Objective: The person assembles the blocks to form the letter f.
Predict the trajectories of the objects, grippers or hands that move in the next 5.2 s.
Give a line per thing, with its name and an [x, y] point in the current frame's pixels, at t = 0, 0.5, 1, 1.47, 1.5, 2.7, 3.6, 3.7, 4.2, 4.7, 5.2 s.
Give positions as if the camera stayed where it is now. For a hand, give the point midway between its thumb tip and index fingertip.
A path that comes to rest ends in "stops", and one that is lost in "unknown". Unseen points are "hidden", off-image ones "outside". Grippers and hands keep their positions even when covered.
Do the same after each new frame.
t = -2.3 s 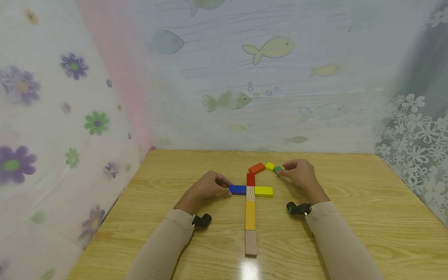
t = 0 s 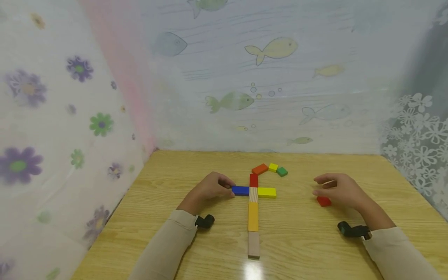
small red block: [324, 201] [324, 201] [324, 201] [324, 201] [324, 201] [323, 199] [323, 194] [322, 192] [316, 186] [305, 181] [295, 176]
right hand: [310, 185] [313, 188] [314, 191] [318, 195] [318, 195] [320, 198] [319, 193] [319, 192] [313, 186] [302, 180] [292, 173]

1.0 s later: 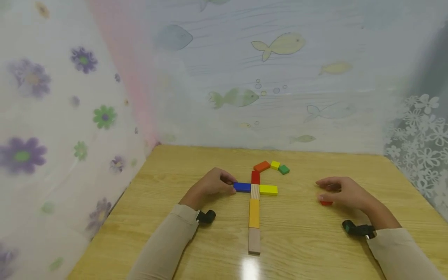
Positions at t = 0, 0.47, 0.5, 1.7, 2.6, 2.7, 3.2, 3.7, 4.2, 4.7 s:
small red block: [326, 202] [326, 202] [326, 202] [325, 198] [325, 193] [324, 191] [319, 184] [308, 179] [297, 174] [293, 176]
right hand: [315, 189] [319, 193] [320, 193] [322, 197] [321, 192] [320, 190] [315, 184] [304, 179] [295, 171] [290, 174]

